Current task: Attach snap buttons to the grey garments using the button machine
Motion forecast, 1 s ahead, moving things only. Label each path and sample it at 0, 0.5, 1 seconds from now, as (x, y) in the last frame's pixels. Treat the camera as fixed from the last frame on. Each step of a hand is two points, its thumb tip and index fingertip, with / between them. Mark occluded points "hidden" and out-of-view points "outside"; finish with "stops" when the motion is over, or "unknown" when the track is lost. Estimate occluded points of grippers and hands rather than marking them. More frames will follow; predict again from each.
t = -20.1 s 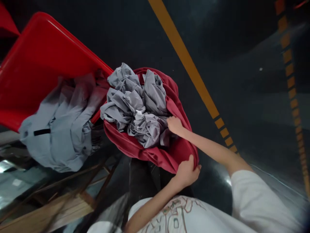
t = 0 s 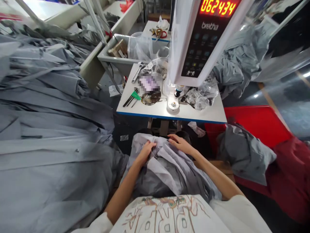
grey garment with black strip: (167, 168) (168, 160) (170, 166)
right hand: (171, 139)/(168, 137) (194, 136)/(192, 136) (223, 152)/(217, 153)

